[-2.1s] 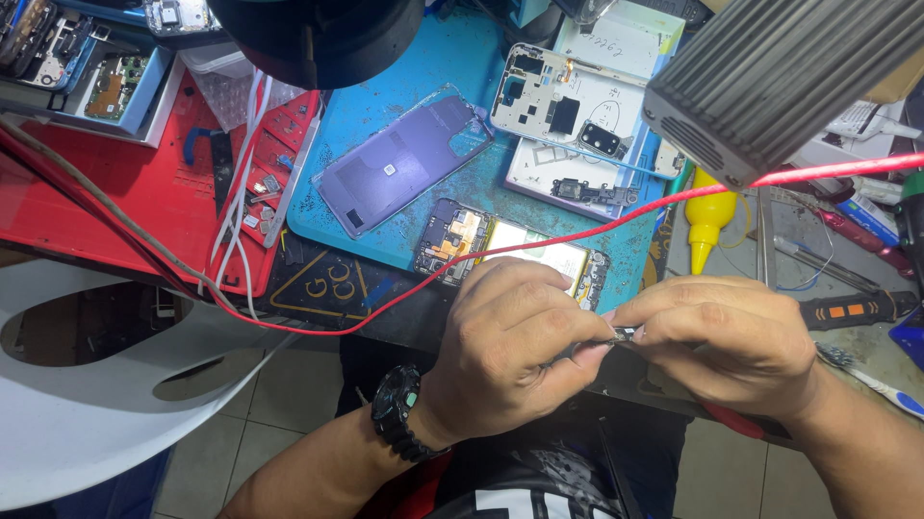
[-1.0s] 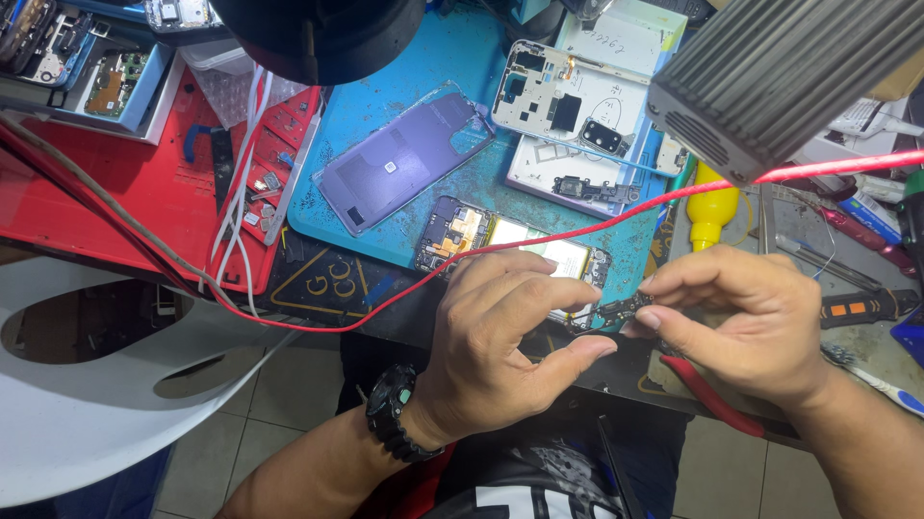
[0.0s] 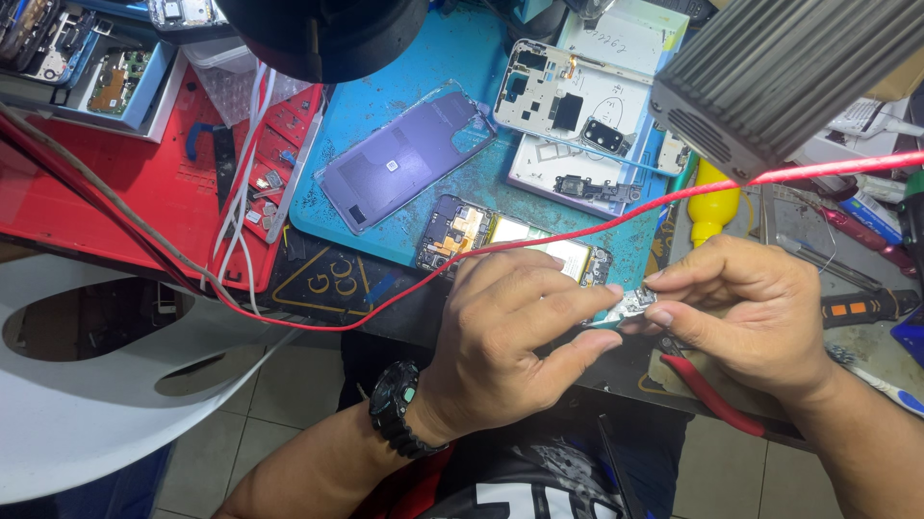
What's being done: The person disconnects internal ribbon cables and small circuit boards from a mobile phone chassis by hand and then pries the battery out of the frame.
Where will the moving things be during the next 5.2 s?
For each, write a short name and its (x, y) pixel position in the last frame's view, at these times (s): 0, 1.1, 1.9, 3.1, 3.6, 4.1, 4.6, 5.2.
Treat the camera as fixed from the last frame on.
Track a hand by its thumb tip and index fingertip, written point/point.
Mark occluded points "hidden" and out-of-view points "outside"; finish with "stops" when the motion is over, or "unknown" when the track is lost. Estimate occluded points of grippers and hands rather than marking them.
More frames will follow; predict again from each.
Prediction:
left hand: (609, 342)/(610, 299) (598, 336)/(584, 308) (588, 335)/(590, 315) (597, 326)/(593, 314) (589, 319)/(586, 307) (601, 327)/(593, 310) (611, 329)/(598, 317) (604, 324)/(593, 309)
right hand: (664, 310)/(659, 286) (638, 331)/(650, 313) (627, 336)/(641, 316) (644, 310)/(649, 286) (640, 324)/(655, 302) (632, 323)/(657, 315) (632, 342)/(658, 334) (637, 339)/(662, 336)

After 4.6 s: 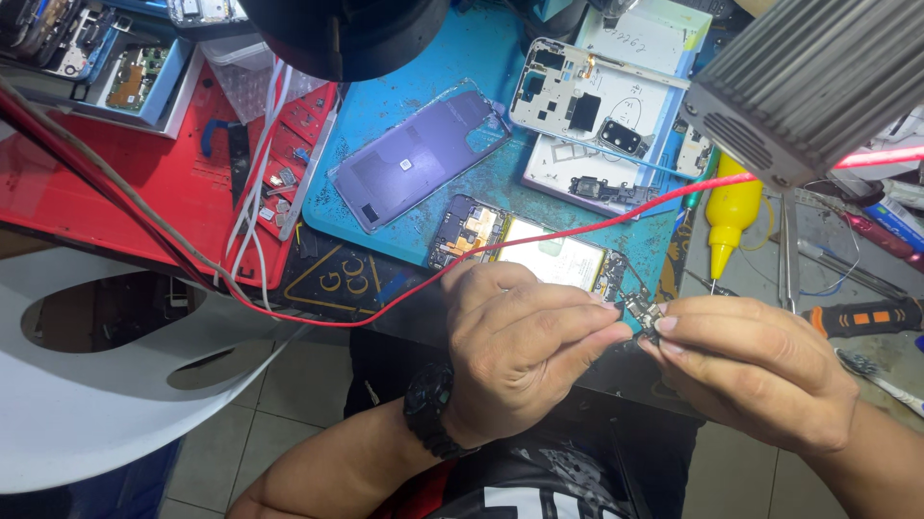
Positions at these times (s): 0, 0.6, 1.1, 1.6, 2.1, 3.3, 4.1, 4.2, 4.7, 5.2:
small black charging-port circuit board: (641, 311) (650, 308) (646, 311) (640, 313) (644, 312) (659, 313) stops
right hand: (646, 344)/(673, 336) (651, 341)/(677, 339) (648, 344)/(674, 339) (643, 345)/(668, 339) (646, 345)/(665, 339) (661, 351)/(682, 342) (663, 355)/(682, 345) (664, 357)/(681, 345) (666, 355)/(678, 345) (666, 346)/(666, 350)

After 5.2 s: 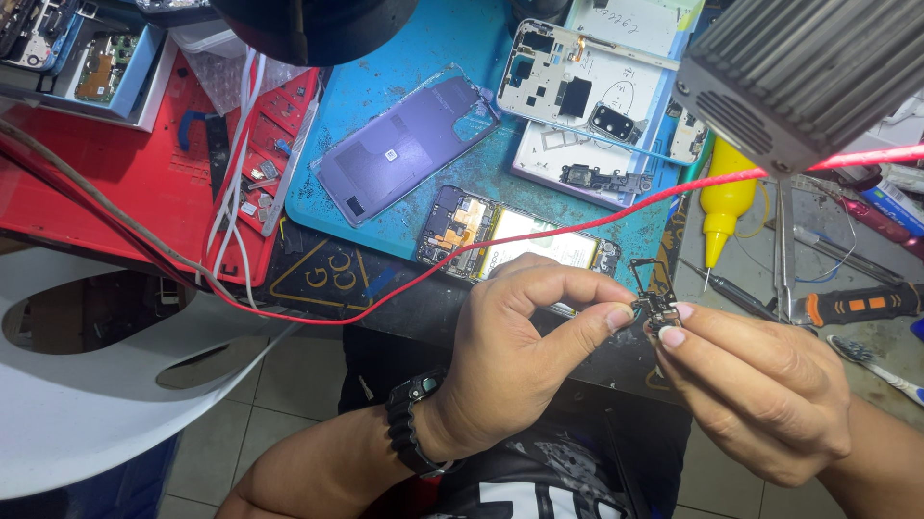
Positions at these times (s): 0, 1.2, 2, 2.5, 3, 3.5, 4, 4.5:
left hand: (620, 314)/(619, 302) (633, 328)/(629, 302) (646, 329)/(637, 318) (637, 320)/(645, 300) (629, 317)/(626, 285) (636, 328)/(628, 306) (638, 335)/(635, 307) (621, 329)/(633, 316)
right hand: (664, 338)/(664, 343) (656, 353)/(667, 356) (660, 330)/(671, 317) (664, 318)/(681, 312) (658, 318)/(666, 312) (653, 329)/(664, 317) (656, 326)/(662, 314) (691, 353)/(659, 277)

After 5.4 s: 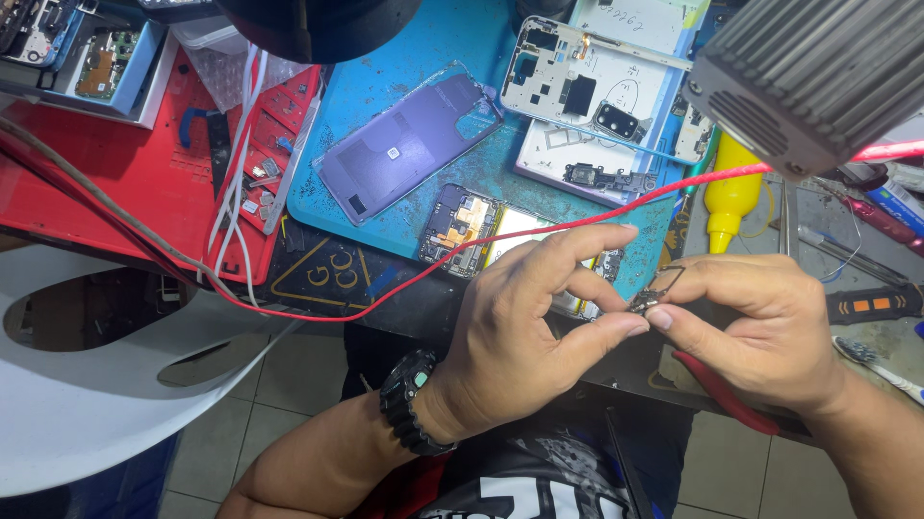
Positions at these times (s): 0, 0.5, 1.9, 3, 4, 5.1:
small black charging-port circuit board: (647, 298) (649, 301) hidden (583, 351) (695, 253) (625, 281)
left hand: (636, 323)/(624, 242) (636, 328)/(613, 300) (587, 323)/(597, 306) (555, 358)/(563, 333) (590, 316)/(605, 256) (574, 336)/(572, 297)
right hand: (660, 313)/(657, 307) (665, 305)/(650, 297) (610, 354)/(625, 310) (619, 359)/(616, 321) (690, 261)/(695, 223) (640, 287)/(644, 254)

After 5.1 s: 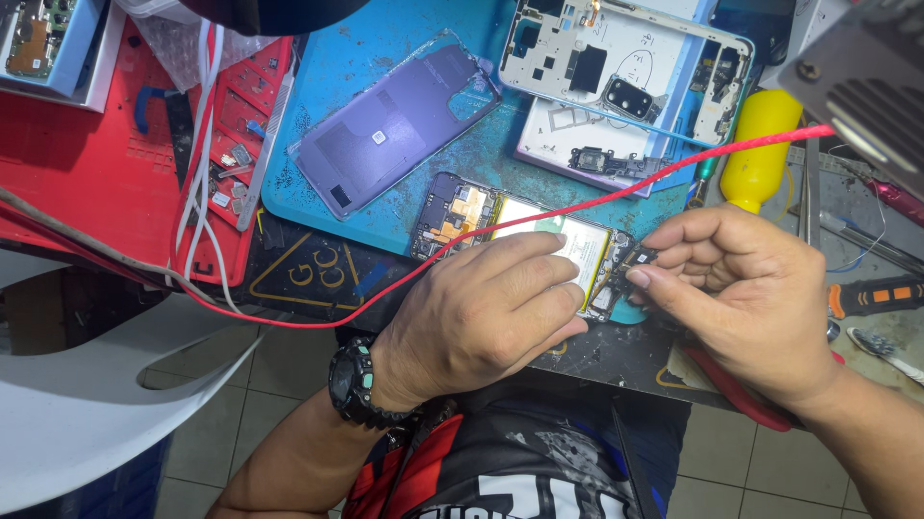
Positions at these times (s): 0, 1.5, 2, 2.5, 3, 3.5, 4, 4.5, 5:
small black charging-port circuit board: (630, 270) (620, 273) (613, 267) (610, 270) (609, 268) (607, 273) (608, 271) (612, 264) (616, 261)
left hand: (576, 335)/(575, 295) (566, 333)/(584, 312) (571, 329)/(584, 308) (568, 333)/(577, 313) (568, 336)/(576, 315) (570, 335)/(579, 316) (568, 335)/(578, 317) (581, 328)/(604, 283) (592, 333)/(611, 276)
right hand: (647, 276)/(652, 240) (647, 271)/(651, 250) (634, 261)/(634, 246) (630, 268)/(634, 246) (631, 263)/(631, 241) (628, 271)/(632, 250) (637, 267)/(642, 254) (648, 299)/(628, 267) (635, 289)/(633, 271)

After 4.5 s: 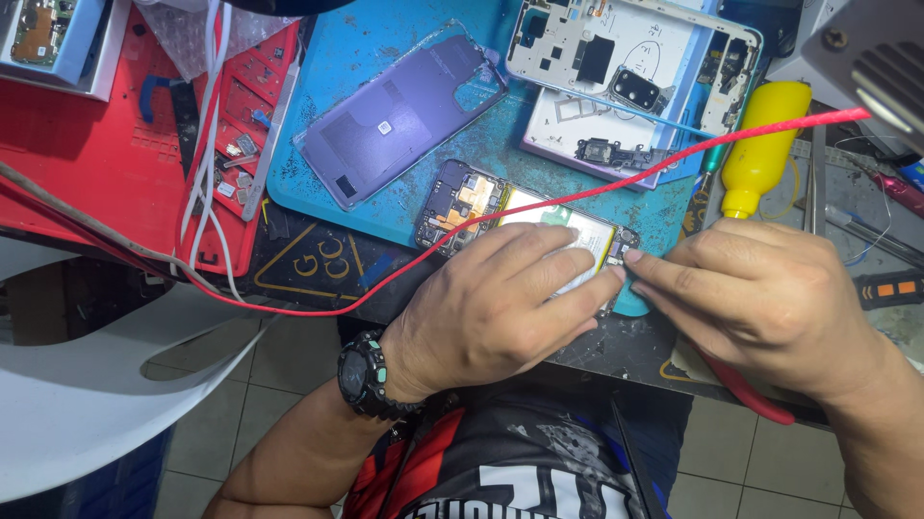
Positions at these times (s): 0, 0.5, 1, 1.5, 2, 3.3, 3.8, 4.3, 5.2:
left hand: (588, 320)/(612, 274) (598, 325)/(619, 268) (594, 331)/(618, 264) (592, 309)/(610, 258) (580, 303)/(620, 264) (598, 320)/(609, 274) (590, 322)/(620, 287) (610, 333)/(615, 290) (620, 317)/(613, 302)
right hand: (654, 293)/(635, 260) (641, 282)/(639, 264) (637, 281)/(644, 267) (648, 258)/(648, 232) (658, 258)/(638, 230) (667, 288)/(642, 255) (664, 278)/(640, 252) (665, 278)/(641, 249) (666, 277)/(648, 255)

